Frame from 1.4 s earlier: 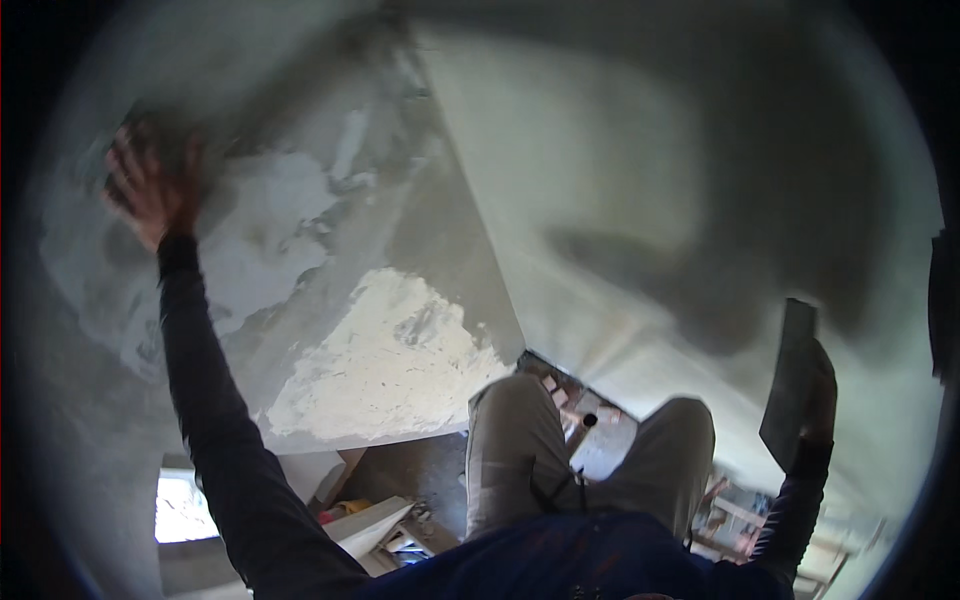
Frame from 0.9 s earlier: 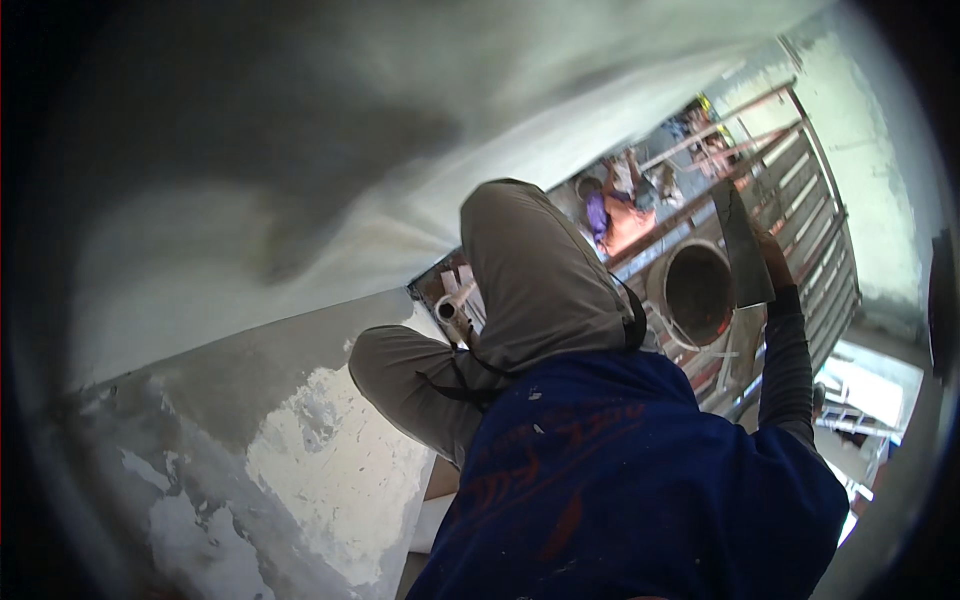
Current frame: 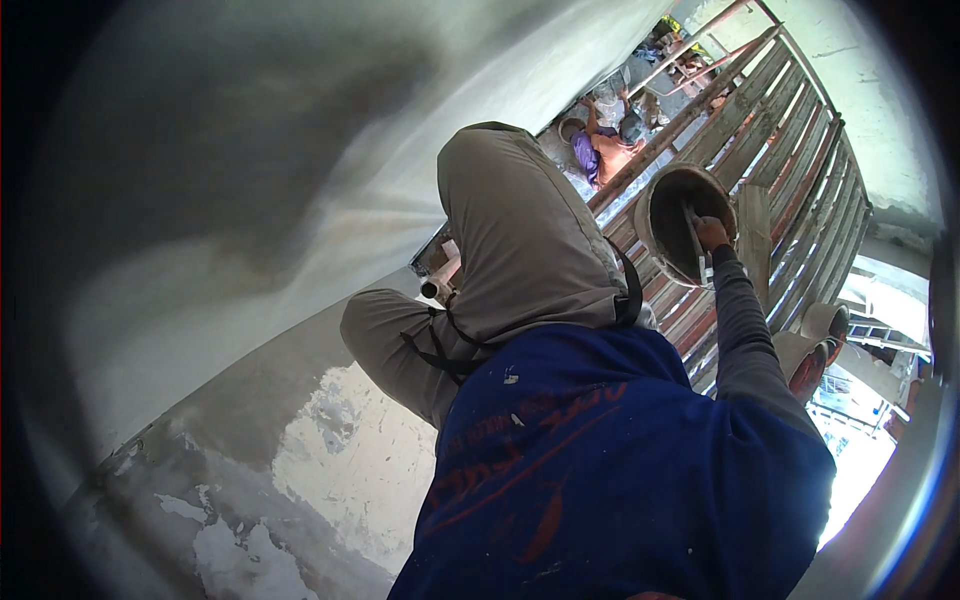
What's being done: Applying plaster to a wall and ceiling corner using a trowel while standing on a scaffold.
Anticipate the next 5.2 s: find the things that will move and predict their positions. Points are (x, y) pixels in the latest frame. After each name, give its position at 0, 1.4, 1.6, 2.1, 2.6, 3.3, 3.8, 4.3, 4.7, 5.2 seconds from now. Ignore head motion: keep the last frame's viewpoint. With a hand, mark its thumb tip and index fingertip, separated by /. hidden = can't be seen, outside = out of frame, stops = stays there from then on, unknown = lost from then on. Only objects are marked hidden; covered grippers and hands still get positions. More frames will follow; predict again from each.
small steel trowel: (694, 240) (677, 229) (670, 228) (685, 232) (684, 235) (701, 234) (447, 110) (99, 485) (73, 450) (65, 455)
right hand: (683, 215)/(688, 218) (671, 203)/(668, 197) (664, 210)/(665, 204) (669, 212)/(670, 208) (684, 215)/(682, 210) (685, 213)/(681, 206) (411, 98)/(388, 96) (101, 478)/(94, 483) (80, 456)/(76, 456) (67, 460)/(63, 461)

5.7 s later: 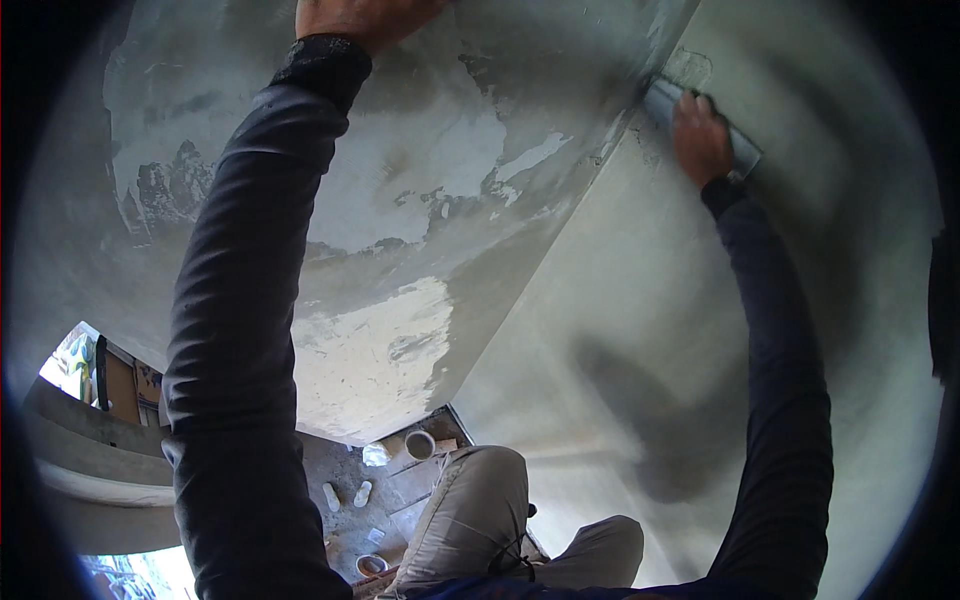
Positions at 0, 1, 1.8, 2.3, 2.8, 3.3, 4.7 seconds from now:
small steel trowel: (701, 126) (652, 182) (736, 73) (727, 82) (656, 174) (606, 238) (650, 214)
right hand: (681, 121)/(682, 113) (634, 182)/(636, 176) (723, 64)/(718, 49) (716, 76)/(709, 60) (634, 172)/(635, 169) (585, 243)/(587, 235) (652, 218)/(662, 193)

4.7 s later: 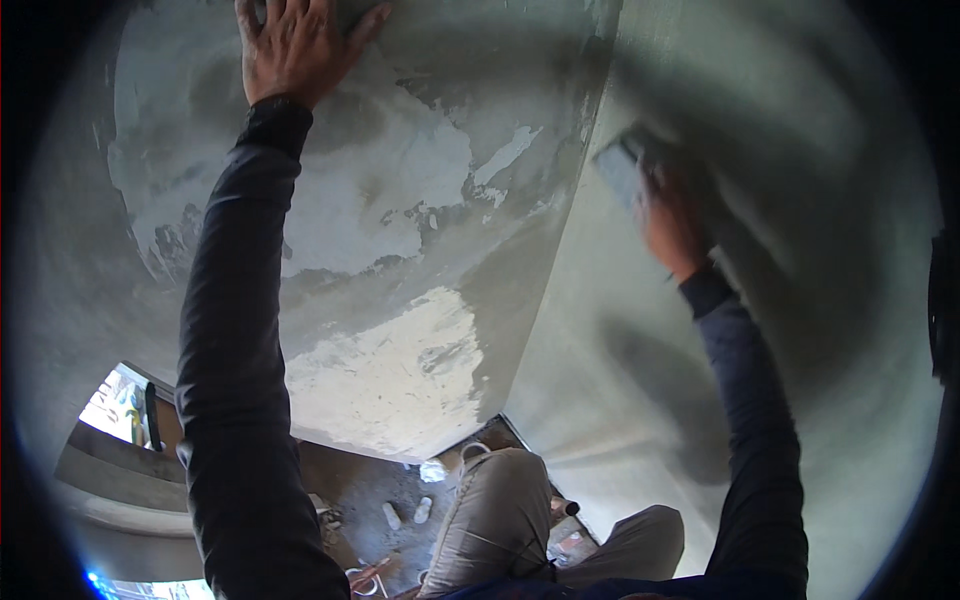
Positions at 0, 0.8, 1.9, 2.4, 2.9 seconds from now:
small steel trowel: (642, 187) (688, 90) (679, 496) (683, 510) (666, 512)
left hand: (378, 3)/outside (371, 6)/outside (863, 192)/(874, 137) unknown
right hand: (645, 192)/(650, 163) (688, 109)/(692, 104) (685, 494)/(699, 477) (684, 512)/(695, 492) (669, 509)/(678, 487)

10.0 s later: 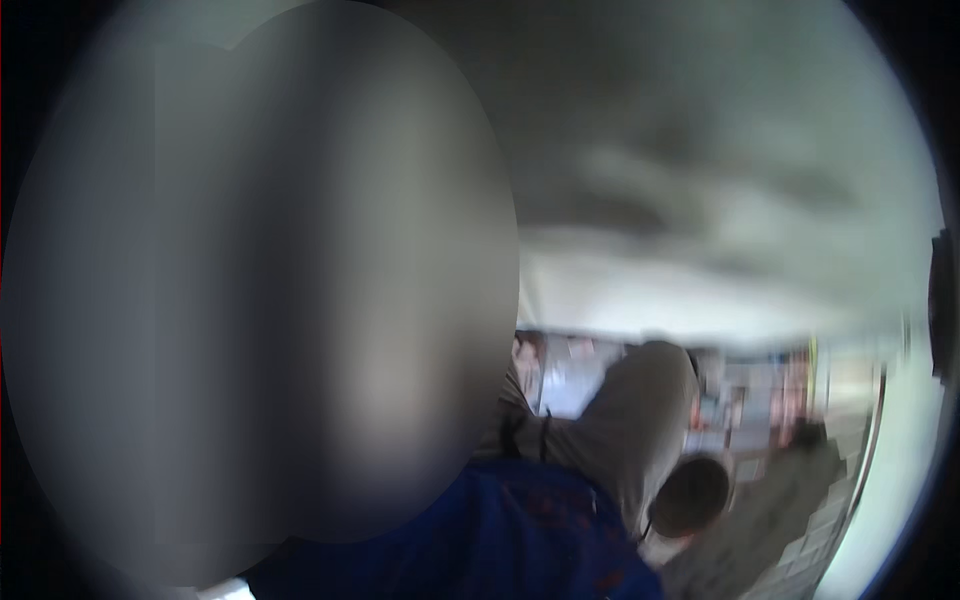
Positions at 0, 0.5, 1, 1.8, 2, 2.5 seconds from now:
long plastering float: (758, 517) (885, 287) outside (143, 27) (159, 24) (185, 32)
right hand: (758, 442)/(762, 435) (850, 288)/(846, 273) unknown

